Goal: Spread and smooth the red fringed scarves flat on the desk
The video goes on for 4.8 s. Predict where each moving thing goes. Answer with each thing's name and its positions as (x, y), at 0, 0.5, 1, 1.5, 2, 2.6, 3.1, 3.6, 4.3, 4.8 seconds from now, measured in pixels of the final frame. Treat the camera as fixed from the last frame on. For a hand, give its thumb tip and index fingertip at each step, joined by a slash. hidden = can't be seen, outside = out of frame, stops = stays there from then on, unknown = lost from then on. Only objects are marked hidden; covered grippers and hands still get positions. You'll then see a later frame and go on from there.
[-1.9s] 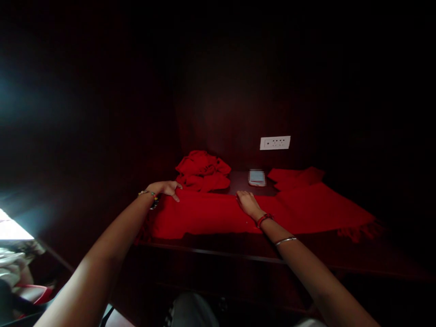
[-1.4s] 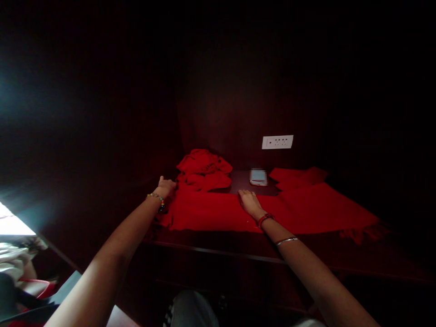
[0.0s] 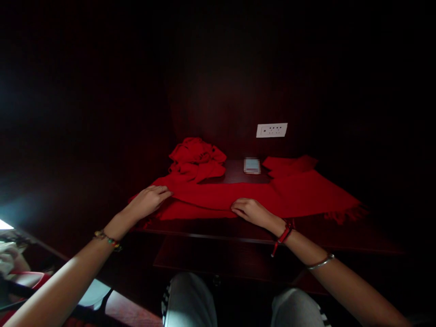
left hand: (165, 197)/(173, 195) (165, 210)/(172, 208) (164, 211)/(172, 208) (172, 217)/(173, 216) (222, 207)/(222, 197) unknown
right hand: (233, 212)/(231, 214) (237, 212)/(236, 213) (237, 214)/(237, 216) (238, 219)/(236, 221) (238, 221)/(229, 211) (239, 213)/(237, 201) (240, 195)/(244, 187) (221, 194)/(223, 187) (241, 207)/(241, 196) (238, 208)/(236, 195)

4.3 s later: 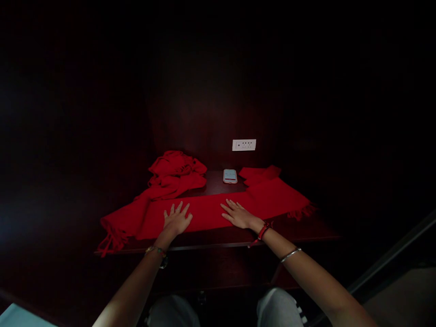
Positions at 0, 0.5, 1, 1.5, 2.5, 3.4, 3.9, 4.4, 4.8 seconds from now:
long red fringed scarf: (207, 212) (207, 212) (209, 212) (207, 214) (212, 209) (210, 207) (211, 204) (212, 204) (218, 191)
right hand: (222, 216)/(221, 206) (219, 217)/(217, 205) (227, 219)/(225, 209) (216, 226)/(213, 212) (207, 229)/(205, 229) (203, 227)/(201, 228) (211, 220)/(209, 221) (219, 217)/(216, 216) (240, 197)/(235, 195)

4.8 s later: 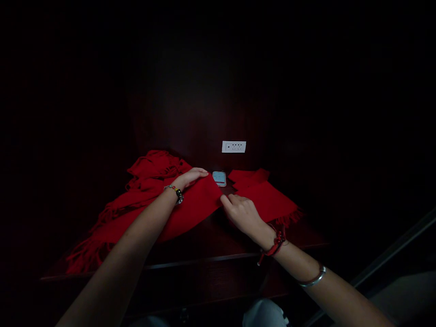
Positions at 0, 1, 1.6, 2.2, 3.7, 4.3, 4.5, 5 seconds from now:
long red fringed scarf: (204, 197) (257, 206) (257, 206) (239, 208) (241, 202) stops
right hand: (228, 204)/(223, 202) (297, 206)/(293, 204) (302, 206)/(299, 201) (254, 198)/(254, 189) (218, 212)/(214, 202) (220, 206)/(217, 210) (218, 214)/(214, 211) (222, 211)/(221, 213)

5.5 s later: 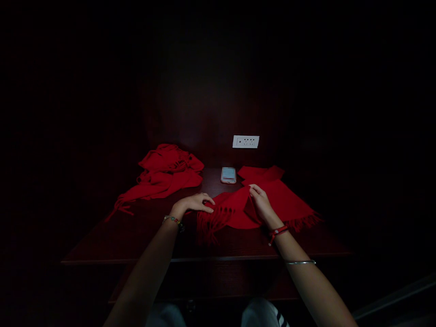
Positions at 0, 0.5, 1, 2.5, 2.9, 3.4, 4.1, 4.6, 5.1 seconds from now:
long red fringed scarf: (251, 203) (258, 199) (257, 199) (252, 204) (262, 199) (264, 200) (266, 204) (264, 202) (258, 205)
left hand: (210, 212)/(214, 206) (211, 198)/(212, 200) (208, 191)/(209, 193) (215, 202)/(216, 196) (198, 200)/(198, 192) (219, 217)/(220, 216) (185, 223)/(176, 222) (195, 225)/(193, 203) (198, 224)/(200, 203)
right hand: (248, 189)/(247, 191) (237, 204)/(230, 196) (232, 208)/(226, 198) (251, 188)/(252, 184) (242, 192)/(240, 187) (244, 197)/(238, 193) (242, 199)/(236, 196) (238, 194)/(236, 191) (231, 207)/(227, 204)

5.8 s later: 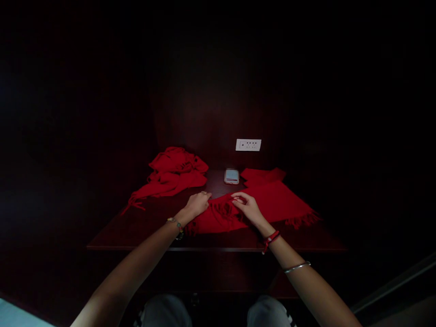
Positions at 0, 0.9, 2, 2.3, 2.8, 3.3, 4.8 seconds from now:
long red fringed scarf: (259, 202) (251, 205) (250, 206) (248, 206) (250, 205) stops
left hand: (207, 203)/(211, 199) (207, 202)/(207, 199) (193, 208)/(197, 204) (178, 209)/(180, 204) (200, 205)/(204, 194) (200, 221)/(199, 197) (203, 205)/(199, 204)
right hand: (232, 202)/(231, 198) (217, 226)/(211, 221) (220, 217)/(216, 216) (217, 220)/(213, 220) (221, 205)/(219, 205) (223, 208)/(219, 208) (234, 208)/(228, 206)

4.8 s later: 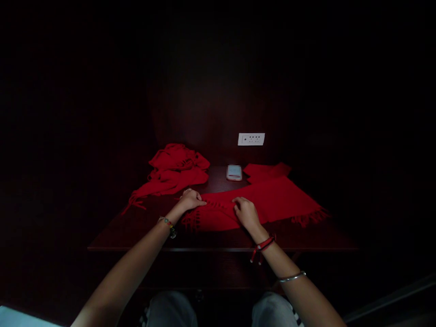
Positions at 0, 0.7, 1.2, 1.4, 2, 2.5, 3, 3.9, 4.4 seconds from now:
left hand: (205, 203)/(201, 202) (170, 189)/(168, 187) (199, 212)/(200, 206) (191, 208)/(192, 206) (195, 214)/(198, 207) (198, 209)/(199, 203) (177, 211)/(182, 209) (191, 216)/(198, 219) (168, 212)/(176, 215)
right hand: (237, 206)/(231, 203) (235, 207)/(228, 204) (224, 211)/(217, 208) (221, 210)/(217, 210) (210, 213)/(210, 218) (215, 210)/(212, 210) (209, 226)/(207, 229) (216, 211)/(211, 203) (217, 210)/(215, 202)

